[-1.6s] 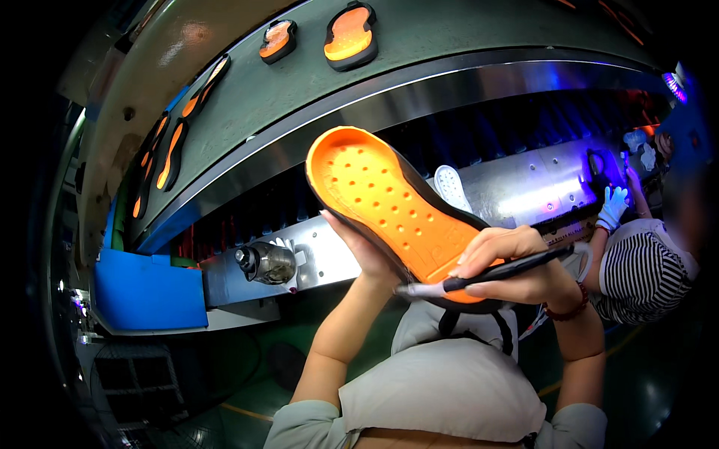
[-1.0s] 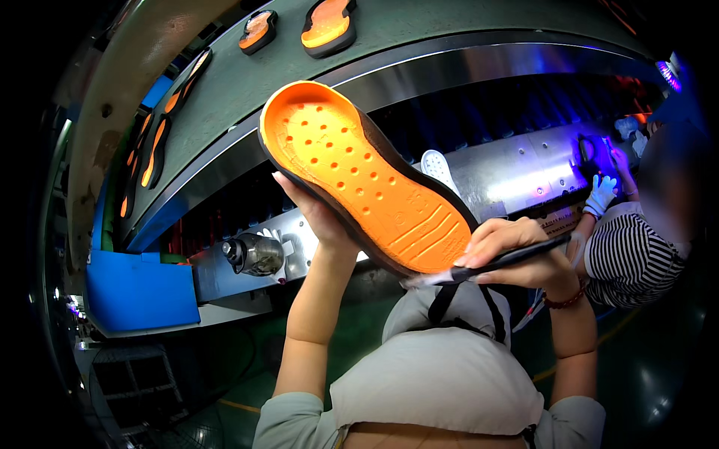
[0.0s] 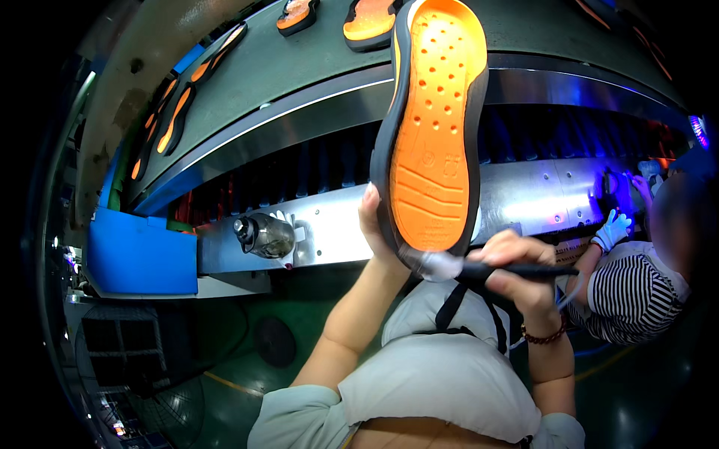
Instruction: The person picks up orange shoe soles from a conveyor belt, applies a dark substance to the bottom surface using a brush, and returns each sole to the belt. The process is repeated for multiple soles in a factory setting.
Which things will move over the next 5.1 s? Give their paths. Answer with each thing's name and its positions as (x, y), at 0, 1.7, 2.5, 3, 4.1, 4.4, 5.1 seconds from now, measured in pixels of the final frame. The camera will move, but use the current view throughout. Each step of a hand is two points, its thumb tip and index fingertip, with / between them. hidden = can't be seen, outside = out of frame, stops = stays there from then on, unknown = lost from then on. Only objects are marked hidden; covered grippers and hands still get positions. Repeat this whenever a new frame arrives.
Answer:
orange shoe sole with black rim: (434, 135) (494, 215) (457, 233) (436, 226) (439, 248) (432, 240) (407, 192)
black-handled glue brush: (485, 269) (504, 274) (525, 237) (510, 224) (498, 219) (487, 245) (499, 257)
left hand: (367, 186)/(408, 161) (431, 185)/(459, 187) (393, 209)/(423, 208) (404, 177)/(462, 186) (389, 213)/(457, 208) (377, 209)/(430, 195) (332, 186)/(405, 136)
right hand: (486, 276)/(489, 260) (495, 285)/(486, 273) (517, 261)/(509, 249) (503, 229)/(503, 215) (478, 226)/(475, 216) (472, 248)/(468, 235) (488, 274)/(487, 260)

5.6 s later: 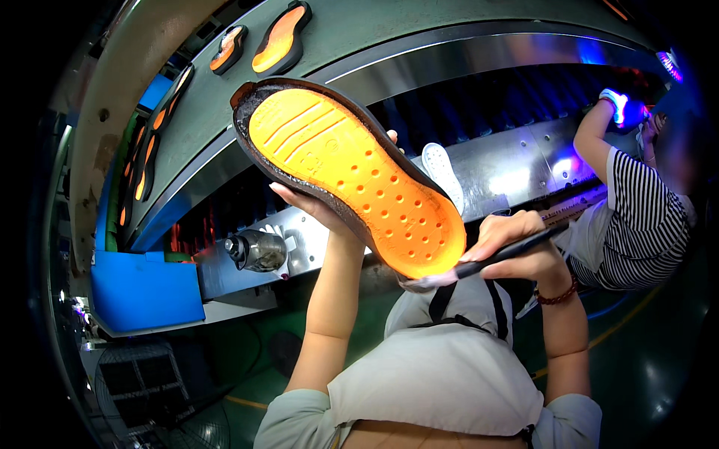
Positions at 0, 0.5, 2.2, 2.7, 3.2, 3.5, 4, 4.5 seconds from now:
orange shoe sole with black rim: (354, 180) (358, 171) hidden hidden hidden (423, 199) (409, 197) (410, 198)
black-handled glue brush: (483, 262) (475, 238) (511, 244) (512, 216) (483, 211) (439, 189) (448, 152) (432, 209)
left hand: (271, 187)/(337, 117) (284, 173)/(353, 119) unknown
right hand: (481, 268)/(474, 251) (478, 250)/(473, 233) (503, 255)/(490, 247) (511, 230)/(501, 220) (476, 220)/(469, 212) (418, 188)/(428, 203) (434, 142)/(441, 157) (427, 213)/(427, 198)

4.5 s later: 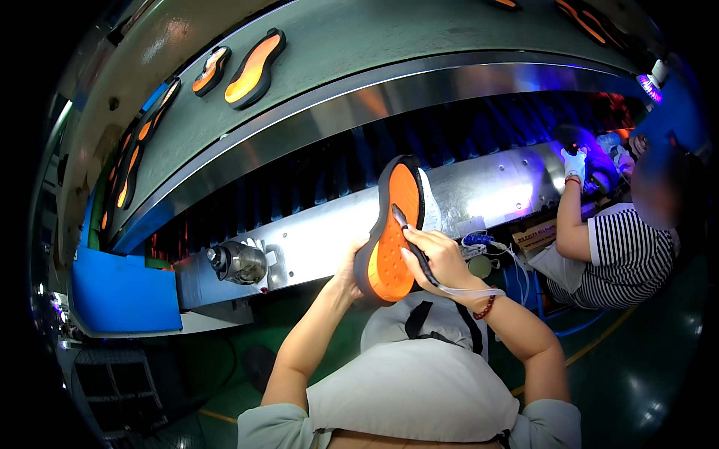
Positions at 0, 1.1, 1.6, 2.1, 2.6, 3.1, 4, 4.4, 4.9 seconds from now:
orange shoe sole with black rim: (393, 231) (380, 222) (369, 231) (366, 234) (366, 244) (357, 259) (427, 164) (468, 16) (488, 14)
black-handled glue brush: (415, 246) (457, 215) (421, 244) (415, 244) (449, 230) (467, 248) (497, 235) (503, 214) (516, 228)
left hand: (367, 236)/(396, 237) (342, 236)/(376, 229) (329, 250)/(371, 231) (328, 244)/(368, 235) (340, 245)/(373, 244) (328, 273)/(357, 270) (362, 182)/(415, 182) (440, 15)/(469, 27) (504, 24)/(476, 10)
right hand: (410, 250)/(410, 234) (476, 200)/(450, 208) (431, 222)/(417, 229) (442, 226)/(415, 238) (484, 220)/(454, 223) (497, 246)/(474, 243) (514, 237)/(499, 231) (521, 217)/(505, 214) (532, 228)/(518, 225)

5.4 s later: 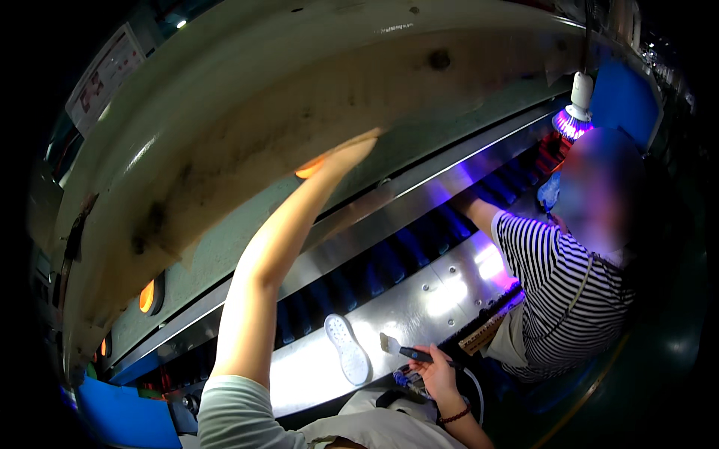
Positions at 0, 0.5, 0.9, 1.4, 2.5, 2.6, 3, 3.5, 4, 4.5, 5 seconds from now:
black-handled glue brush: (412, 352) (425, 361) (401, 359) (388, 372) (399, 386) (399, 385) (383, 376) (367, 393) (374, 384) (332, 387) (278, 367)
orange shoe sole with black rim: (352, 150) (358, 174) (362, 192) (348, 197) (266, 174) (265, 184) (163, 293) (181, 302) (228, 384) (256, 400) (281, 403)
left hand: (372, 128)/(368, 117) (375, 141)/(366, 143) (323, 231)/(317, 227) (346, 237)/(353, 229) (266, 176)/(271, 171) (262, 191)/(268, 184) (172, 326)/(174, 313) (185, 316)/(197, 308) (213, 399)/(235, 377) (227, 392)/(259, 367) (242, 390)/(269, 365)
right hand: (435, 346)/(417, 349) (447, 352)/(428, 356) (422, 349)/(405, 354) (408, 363)/(391, 367) (421, 378)/(403, 380) (422, 377)/(405, 380) (404, 368)/(388, 371) (388, 386)/(371, 387) (393, 375)/(376, 376) (336, 391)/(329, 378) (276, 372)/(271, 362)

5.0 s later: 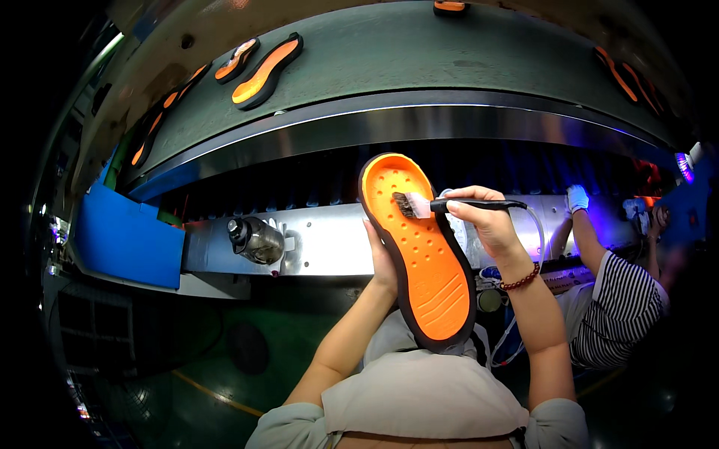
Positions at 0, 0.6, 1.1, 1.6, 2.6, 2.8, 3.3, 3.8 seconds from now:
black-handled glue brush: (455, 204) (454, 303) (473, 267) (478, 268) (500, 272) (495, 277) (485, 284) (480, 303)
orange shoe sole with black rim: (418, 250) (388, 234) (414, 245) (396, 209) (429, 168) (454, 167) (456, 157) (461, 153)
left hand: (361, 222)/(413, 203) (339, 210)/(386, 194) (355, 209)/(400, 188) (327, 189)/(370, 157) (351, 182)/(423, 158) (382, 220)/(428, 198) (388, 201)/(432, 180) (377, 194)/(424, 175)
right hand: (451, 209)/(446, 197) (443, 300)/(438, 293) (460, 273)/(452, 263) (468, 278)/(464, 265) (509, 277)/(502, 265) (486, 287)/(487, 273) (485, 291)/(481, 273) (467, 318)/(459, 305)

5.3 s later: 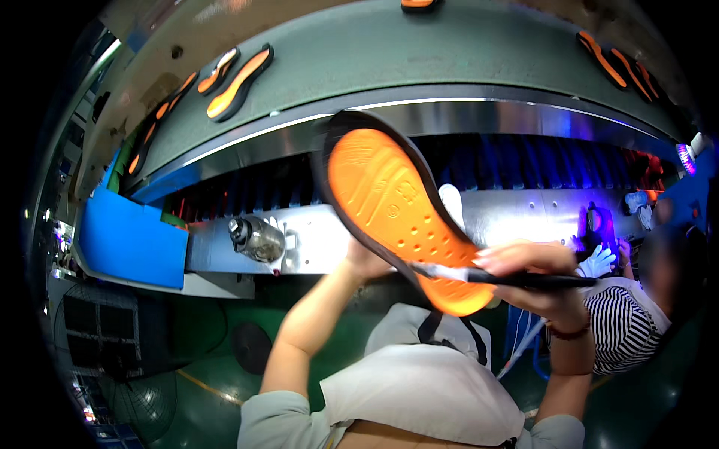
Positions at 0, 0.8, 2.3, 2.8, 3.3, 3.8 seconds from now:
black-handled glue brush: (497, 276) (457, 300) (486, 272) (482, 280) (471, 296) (483, 329)
orange shoe sole with black rim: (402, 213) (409, 227) (388, 188) (399, 190) (462, 219) (455, 284)
left hand: (365, 203)/(407, 198) (366, 204)/(417, 198) (324, 178)/(388, 143) (334, 188)/(393, 162) (395, 239)/(431, 228) (433, 274)/(441, 275)
right hand: (492, 288)/(490, 271) (448, 295)/(445, 285) (471, 293)/(468, 277) (477, 290)/(472, 277) (463, 317)/(456, 304) (472, 340)/(460, 336)

